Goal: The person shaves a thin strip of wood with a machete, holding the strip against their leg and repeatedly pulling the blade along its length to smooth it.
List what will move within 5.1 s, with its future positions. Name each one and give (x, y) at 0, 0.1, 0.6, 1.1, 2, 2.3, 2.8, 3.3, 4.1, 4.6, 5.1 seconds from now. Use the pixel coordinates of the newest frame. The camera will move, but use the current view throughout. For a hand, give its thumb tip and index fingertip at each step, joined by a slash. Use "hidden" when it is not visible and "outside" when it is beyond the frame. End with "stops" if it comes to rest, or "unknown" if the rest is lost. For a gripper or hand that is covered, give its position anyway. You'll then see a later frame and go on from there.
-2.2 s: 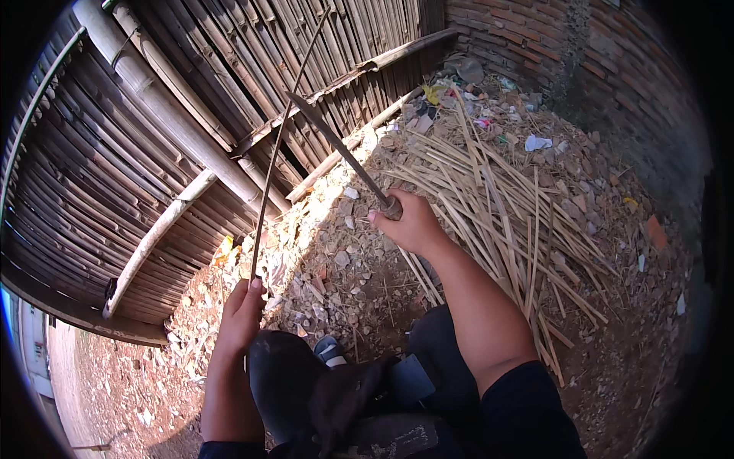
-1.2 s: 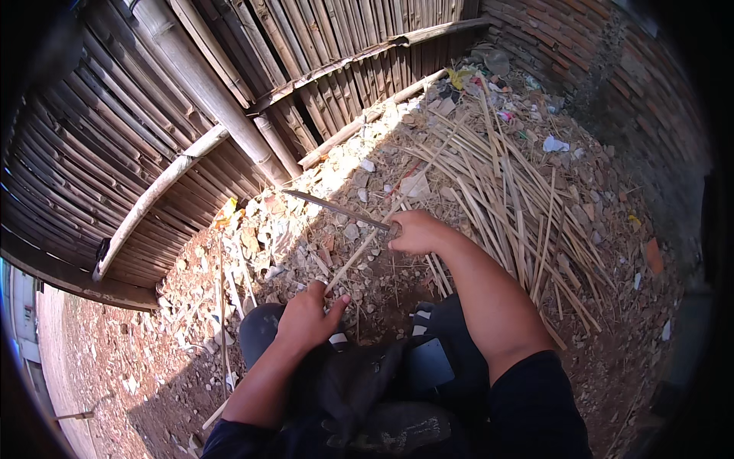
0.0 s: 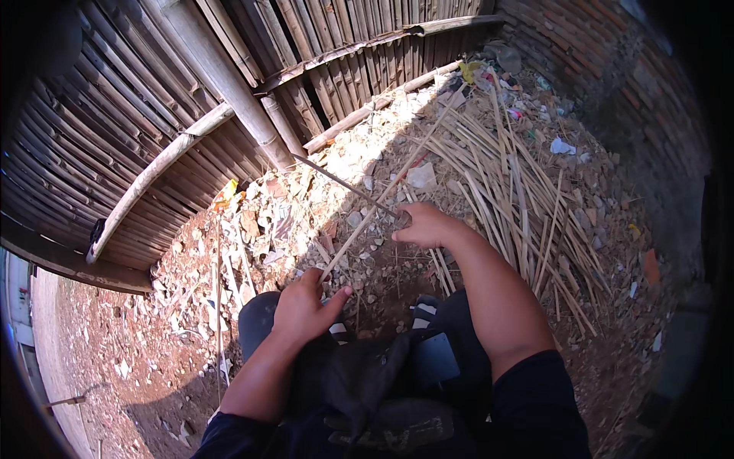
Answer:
machete: (358, 193) (332, 222) (337, 214) (367, 184) (358, 194) (379, 168) (368, 170) (370, 144) (335, 219) (346, 195) (324, 218)
thin bamboo strip: (351, 239) (351, 239) (352, 245) (355, 241) (351, 248) (357, 248) (357, 247) (372, 232) (363, 230) (358, 233) (352, 240)
left hand: (348, 291)/(321, 284) (347, 292)/(320, 285) (351, 296)/(321, 286) (351, 297)/(322, 287) (351, 296)/(323, 287) (350, 299)/(324, 288) (345, 302)/(321, 295) (354, 289)/(332, 276) (365, 275)/(352, 278) (364, 278)/(346, 275) (363, 279)/(346, 273)
right hand: (390, 244)/(394, 222) (385, 251)/(386, 226) (397, 242)/(396, 228) (404, 235)/(407, 224) (407, 230)/(404, 222) (412, 221)/(412, 214) (407, 229)/(407, 213) (394, 224)/(384, 210) (398, 240)/(396, 225) (399, 234)/(398, 224) (388, 248)/(388, 234)

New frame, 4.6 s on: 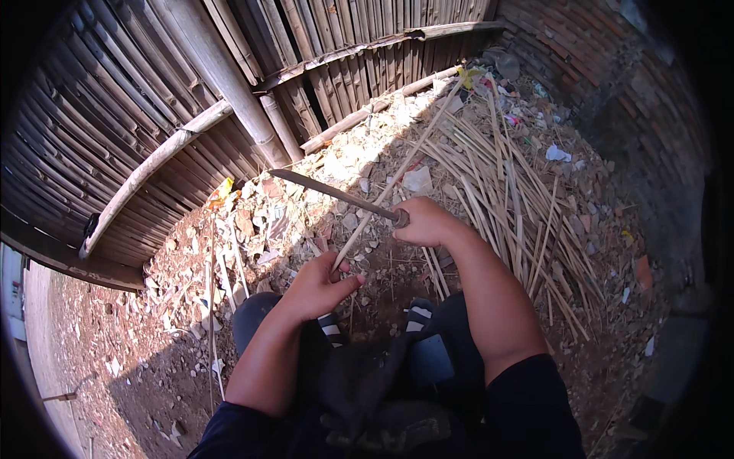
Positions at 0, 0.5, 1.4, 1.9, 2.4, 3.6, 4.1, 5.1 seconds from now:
machete: (343, 196) (321, 219) (326, 219) (340, 205) (324, 226) (388, 172) (330, 210) (373, 175)
thin bamboo strip: (356, 235) (348, 242) (351, 244) (352, 247) (350, 251) (356, 251) (349, 248) (359, 246)
right hand: (396, 237)/(395, 226) (385, 250)/(384, 236) (395, 236)/(392, 229) (396, 242)/(395, 232) (386, 251)/(381, 237) (410, 223)/(409, 214) (394, 233)/(394, 227) (409, 224)/(409, 216)

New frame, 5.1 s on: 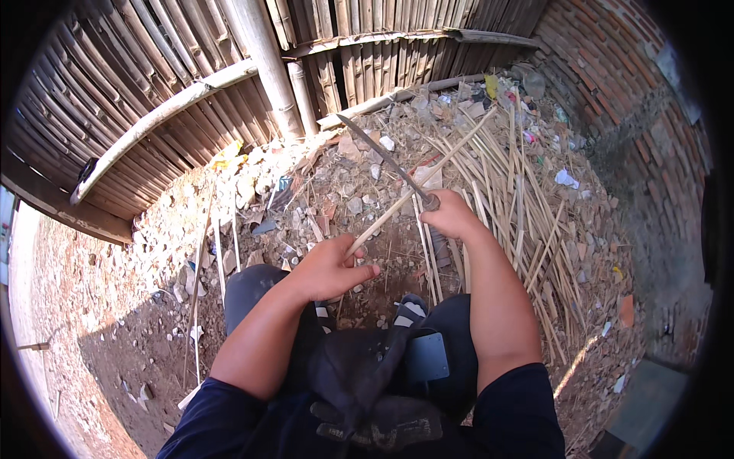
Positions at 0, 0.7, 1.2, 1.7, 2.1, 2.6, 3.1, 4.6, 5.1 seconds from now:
machete: (391, 163) (412, 154) (373, 174) (399, 155) (375, 174) (451, 147) (484, 137) (374, 191) (380, 174)
thin bamboo strip: (369, 232) (373, 230) (367, 233) (372, 229) (372, 230) (379, 241) (381, 232) (390, 223) (392, 233)
left hand: (376, 273)/(353, 261) (372, 273)/(353, 265) (368, 276)/(353, 266) (370, 277)/(355, 265) (369, 278)/(353, 267) (375, 285)/(359, 273) (372, 282)/(357, 272) (394, 270)/(381, 263) (397, 275)/(384, 270)
right hand: (419, 219)/(419, 210) (429, 217)/(431, 207) (424, 217)/(422, 205) (428, 212)/(430, 205) (431, 211)/(432, 201) (451, 206)/(453, 202) (464, 191)/(467, 191) (422, 235)/(423, 216) (420, 228)/(424, 215)

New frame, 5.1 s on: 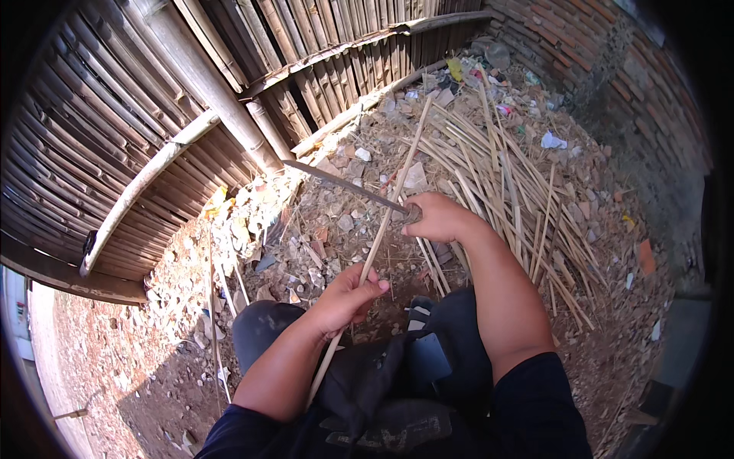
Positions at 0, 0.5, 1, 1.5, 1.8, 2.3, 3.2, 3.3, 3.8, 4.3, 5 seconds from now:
machete: (357, 189) (360, 176) (346, 194) (357, 168) (386, 150) (433, 125) (361, 187) (351, 203) (343, 231) (356, 190) (345, 225)
thin bamboo strip: (375, 247) (373, 245) (373, 243) (375, 231) (382, 236) (390, 239) (378, 229) (376, 230) (363, 238) (366, 247) (368, 256)
left hand: (387, 287)/(375, 284) (375, 282)/(367, 275) (373, 287)/(365, 276) (373, 287)/(363, 277) (376, 295)/(366, 283) (378, 273)/(386, 277) (358, 265)/(371, 269) (359, 264)/(373, 272) (360, 265)/(365, 272) (365, 272)/(364, 276) (366, 274)/(364, 274)
right hand: (406, 233)/(411, 219) (405, 226)/(405, 213) (410, 219)/(412, 208) (407, 215)/(412, 206) (421, 204)/(422, 194) (430, 192)/(441, 192) (411, 227)/(416, 212) (409, 235)/(412, 218) (403, 250)/(402, 228) (403, 233)/(404, 218) (403, 243)/(400, 224)

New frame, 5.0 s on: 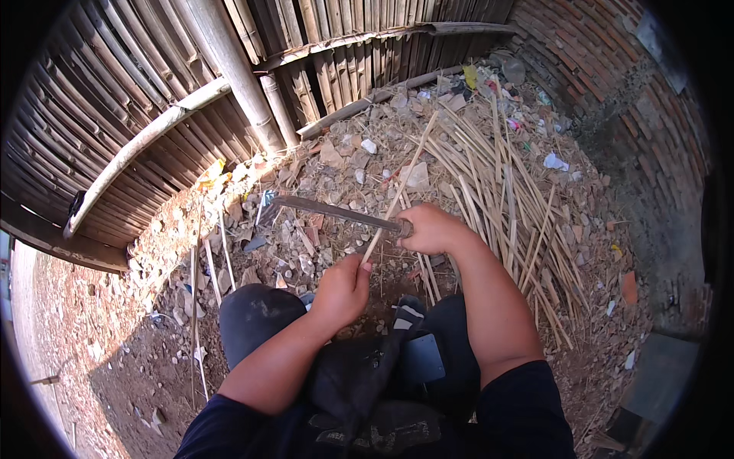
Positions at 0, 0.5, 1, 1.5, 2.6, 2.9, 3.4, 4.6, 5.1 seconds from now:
machete: (349, 215) (359, 193) (390, 169) (366, 191) (404, 192) (442, 168) (491, 134) (450, 174) (419, 201)
thin bamboo strip: (370, 249) (370, 250) (376, 254) (376, 249) (397, 246) (412, 251) (427, 259) (420, 268) (409, 256)
left hand: (367, 267)/(363, 268) (368, 267)/(365, 267) (372, 269)/(369, 268) (371, 272)/(371, 267) (387, 279)/(389, 287) (392, 289)/(392, 294) (401, 306)/(398, 315) (405, 333)/(397, 319) (386, 281)/(395, 298)
right hand: (406, 240)/(405, 221) (408, 236)/(409, 218) (423, 219)/(422, 205) (424, 225)/(423, 209) (459, 220)/(462, 206) (479, 212)/(483, 203) (513, 180)/(518, 173) (492, 211)/(494, 202) (470, 234)/(471, 217)

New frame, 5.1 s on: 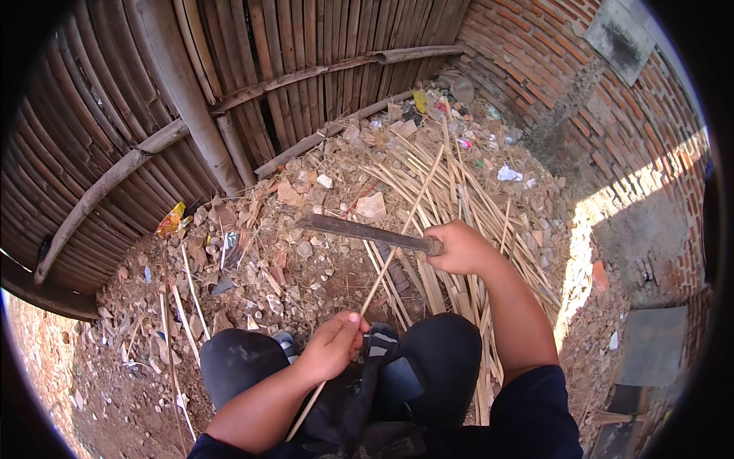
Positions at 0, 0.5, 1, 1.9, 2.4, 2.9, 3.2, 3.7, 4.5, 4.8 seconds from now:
machete: (376, 234) (397, 188) (339, 262) (304, 258) (334, 205) (306, 246) (308, 240) (307, 252) (410, 147) (393, 147)
thin bamboo strip: (374, 289) (373, 295) (361, 293) (334, 288) (337, 290) (336, 289) (330, 291) (334, 292) (348, 284) (360, 275)
left hand: (355, 315)/(365, 329) (363, 322)/(358, 330) (355, 312)/(357, 325) (336, 299)/(333, 313) (341, 298)/(343, 316) (340, 297)/(337, 313) (335, 296)/(333, 310) (338, 300)/(337, 316) (339, 304)/(353, 316) (352, 321)/(359, 319)
right hand: (429, 259)/(428, 243) (428, 239)/(429, 228) (396, 283)/(398, 270) (364, 282)/(361, 267) (376, 255)/(377, 242) (363, 283)/(357, 266) (364, 274)/(358, 261) (368, 274)/(363, 257) (392, 226)/(386, 215) (386, 233)/(376, 218)

